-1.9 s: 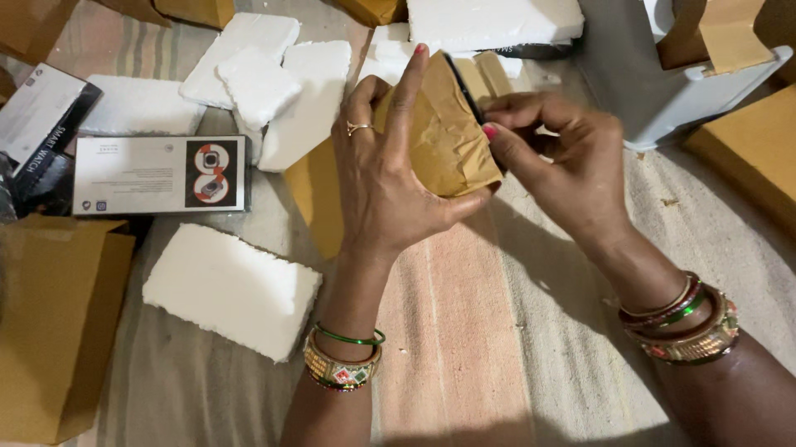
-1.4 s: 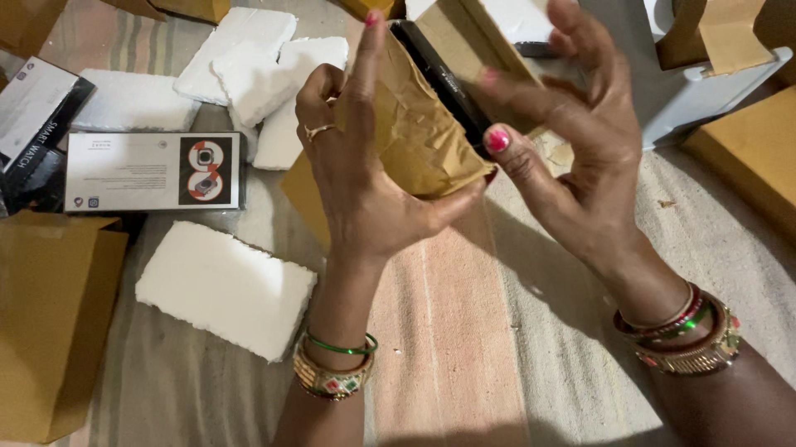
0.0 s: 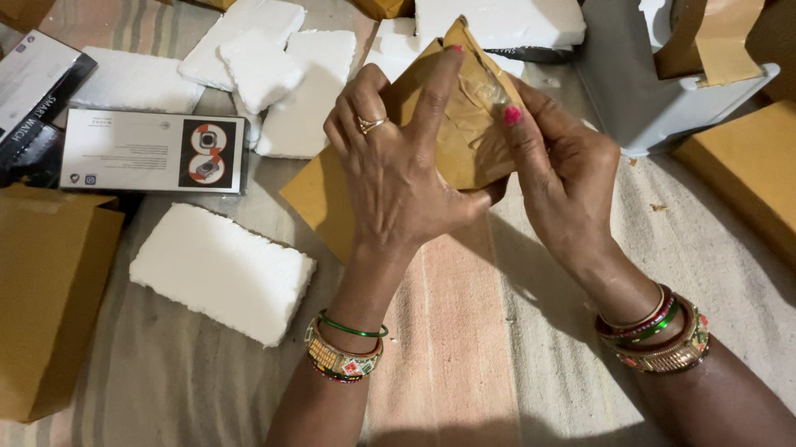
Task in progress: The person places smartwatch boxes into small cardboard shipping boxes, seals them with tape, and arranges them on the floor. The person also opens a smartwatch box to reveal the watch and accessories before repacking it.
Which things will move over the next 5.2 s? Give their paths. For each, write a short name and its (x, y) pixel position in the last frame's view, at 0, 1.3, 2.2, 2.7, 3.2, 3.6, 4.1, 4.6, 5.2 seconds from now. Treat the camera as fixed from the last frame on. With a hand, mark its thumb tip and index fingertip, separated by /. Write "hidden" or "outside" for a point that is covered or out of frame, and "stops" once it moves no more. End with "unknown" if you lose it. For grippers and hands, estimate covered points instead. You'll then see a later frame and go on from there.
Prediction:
small brown cardboard shipping box: (392, 155) (409, 190) (409, 190) (428, 189) (440, 176) (497, 155) (503, 157) (466, 167) (450, 183)
black smartwatch box: hidden hidden hidden (503, 150) (521, 138) (574, 97) hidden hidden hidden
piece of brown packing tape: hidden hidden hidden (769, 76) (637, 24) outside (683, 10) (683, 57) (564, 103)
left hand: (478, 182)/(449, 47) (652, 133)/(722, 15) (660, 107)/(751, 30) (489, 177)/(489, 95) (511, 167)/(514, 97) (579, 106)/(587, 15) (550, 84)/(572, 30) (531, 77)/(507, 65) (583, 111)/(527, 75)
right hand: (514, 118)/(511, 79) (773, 29)/(763, 52) (743, 117)/(770, 108) (772, 97)/(771, 75) (622, 107)/(635, 33) (606, 77)/outside (584, 85)/(671, 8) (703, 65)/(675, 76) (556, 115)/(570, 129)

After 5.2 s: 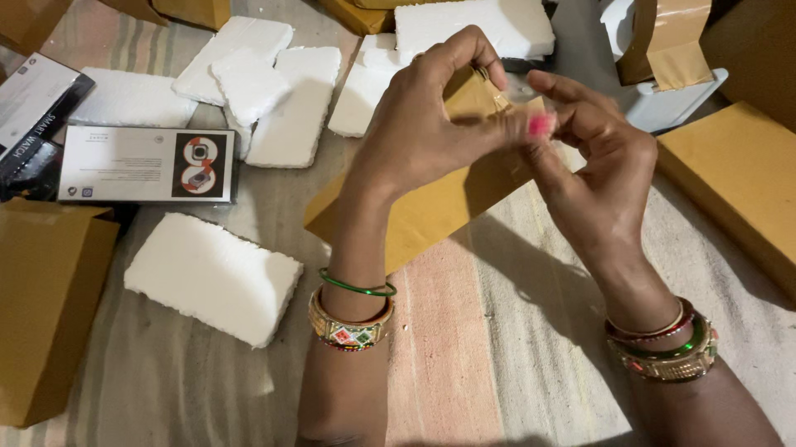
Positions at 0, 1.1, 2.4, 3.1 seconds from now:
left hand: (534, 121)/(486, 90) (490, 108)/(472, 79) (427, 164)/(413, 147) (324, 151)/(314, 142)
right hand: (514, 125)/(528, 138) (542, 111)/(560, 96) (454, 184)/(456, 131) (512, 142)/(528, 84)

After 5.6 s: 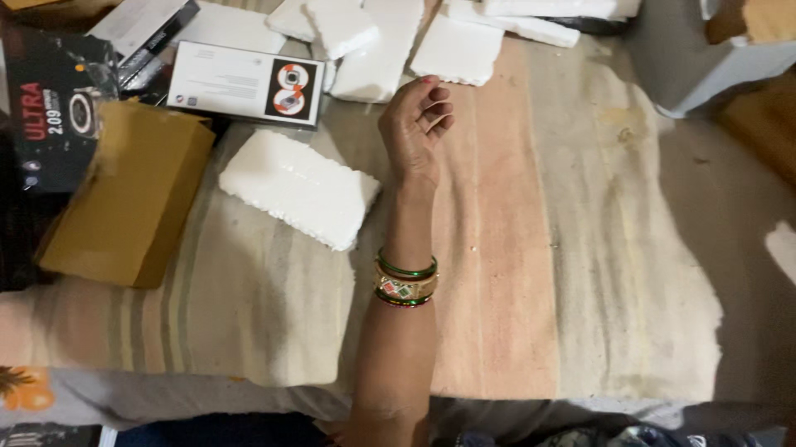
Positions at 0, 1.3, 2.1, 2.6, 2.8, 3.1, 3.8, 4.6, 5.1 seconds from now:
black and white Ultra smartwatch box: (246, 84) (245, 76) (455, 114) (424, 92) (403, 77) (395, 88) (465, 66) (471, 59) outside
white rectangular foam sheet: (296, 15) (296, 15) (296, 15) (296, 15) (296, 15) (296, 15) (296, 15) outside outside
left hand: (423, 81)/(431, 80) (257, 92)/(243, 119) (402, 70)/(447, 61) (373, 62)/(388, 71) (405, 62)/(408, 69) (369, 72)/(406, 55) outside outside outside

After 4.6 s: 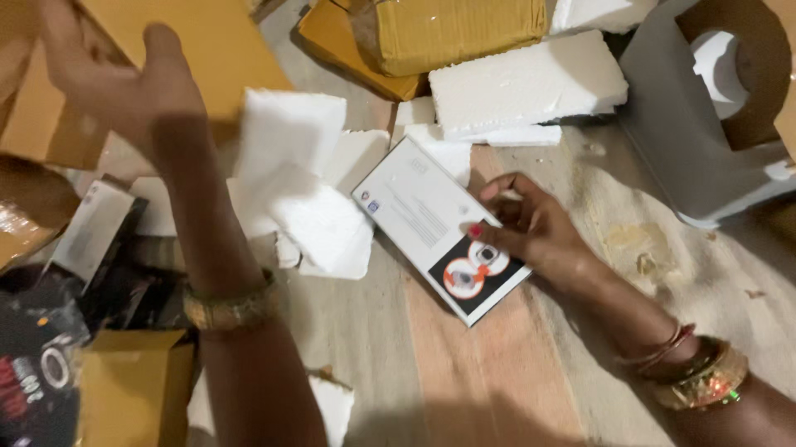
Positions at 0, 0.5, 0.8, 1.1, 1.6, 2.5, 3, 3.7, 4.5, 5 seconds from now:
black and white Ultra smartwatch box: (442, 230) (638, 129) (775, 108) (741, 119) (666, 127) (558, 241) (582, 198) (721, 177) (737, 219) (712, 232)
small brown cardboard shipping box: (193, 56) outside (509, 426) (481, 371) (481, 371) (538, 306) (449, 296) (437, 323) (432, 324) (426, 327)
white rectangular foam sheet: (317, 410) (317, 410) (317, 410) (293, 391) (373, 174) (345, 181) stops
white rectangular foam sheet: (292, 134) (334, 110) (349, 42) stops
left hand: (172, 48)/outside (235, 325)/(80, 302) (462, 409)/(450, 342) (372, 386)/(249, 377) (449, 222)/(342, 141) (567, 389)/(510, 217) (468, 383)/(432, 246) (571, 300)/(521, 234) (546, 288)/(505, 259) (580, 326)/(504, 237)
right hand: (479, 231)/(487, 201) (714, 142)/(737, 105) outside outside (750, 125)/(767, 82) (629, 305)/(636, 211) (682, 208)/(680, 165) outside outside outside

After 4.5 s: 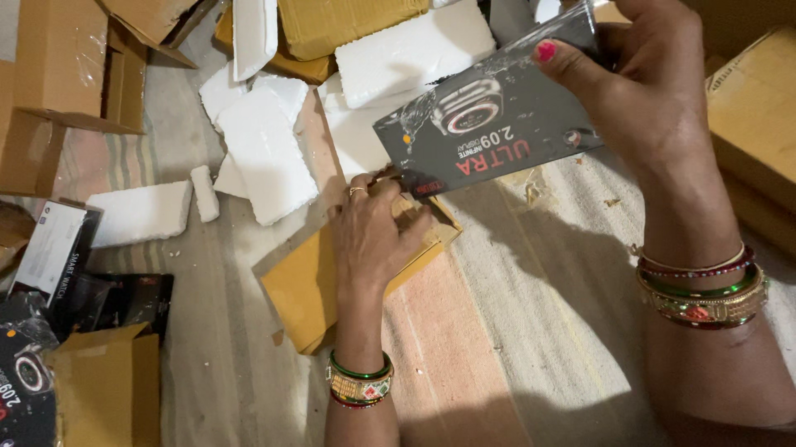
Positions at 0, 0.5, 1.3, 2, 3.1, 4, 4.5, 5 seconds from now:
black and white Ultra smartwatch box: (491, 114) (503, 134) (518, 157) (504, 146) (428, 186) (378, 166) (340, 180) hidden
small brown cardboard shipping box: (354, 263) (349, 266) (339, 263) (348, 267) (350, 259) (334, 248) (336, 220) (315, 241)
left hand: (432, 213)/(403, 198) (461, 238)/(401, 181) (425, 272)/(377, 161) (435, 279)/(375, 156) (443, 263)/(371, 135) (433, 238)/(339, 126) (420, 200)/(264, 150) (359, 211)/(254, 158)
right hand: (541, 46)/outside (534, 80)/(541, 32) (551, 82)/(546, 44) (547, 77)/(543, 48) (412, 151)/(420, 128) (400, 186)/(390, 169) (388, 162)/(403, 108) (379, 184)/(367, 155)

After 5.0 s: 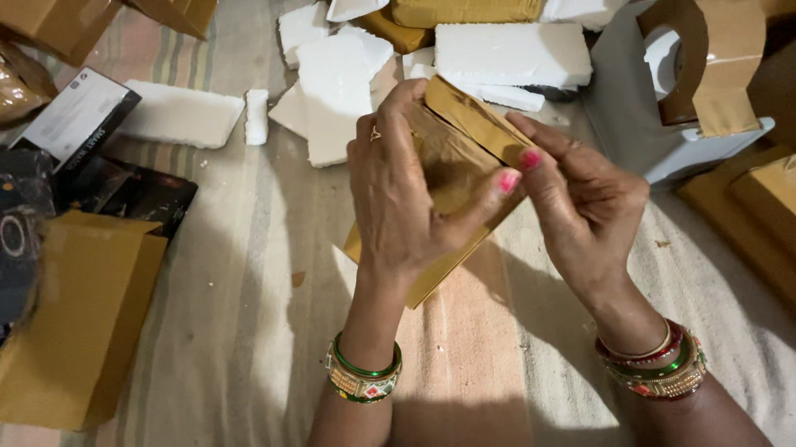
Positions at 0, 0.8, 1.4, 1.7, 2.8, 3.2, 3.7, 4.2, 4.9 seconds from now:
small brown cardboard shipping box: (435, 192) (422, 211) (417, 210) (415, 215) (451, 229) (459, 226) (460, 240) (448, 207) (469, 201)
left hand: (505, 175)/(419, 89) (399, 127)/(419, 121) (385, 135)/(397, 89) (366, 150)/(389, 118) (468, 171)/(453, 146) (490, 184)/(484, 126) (493, 155)/(507, 150) (522, 123)/(509, 115) (667, 97)/(779, 13)
right hand: (531, 156)/(524, 126) (440, 212)/(465, 133) (435, 219)/(468, 143) (424, 231)/(443, 165) (509, 175)/(530, 172) (527, 176)/(556, 178) (521, 196)/(525, 186) (658, 110)/(660, 97) (777, 82)/(791, 89)

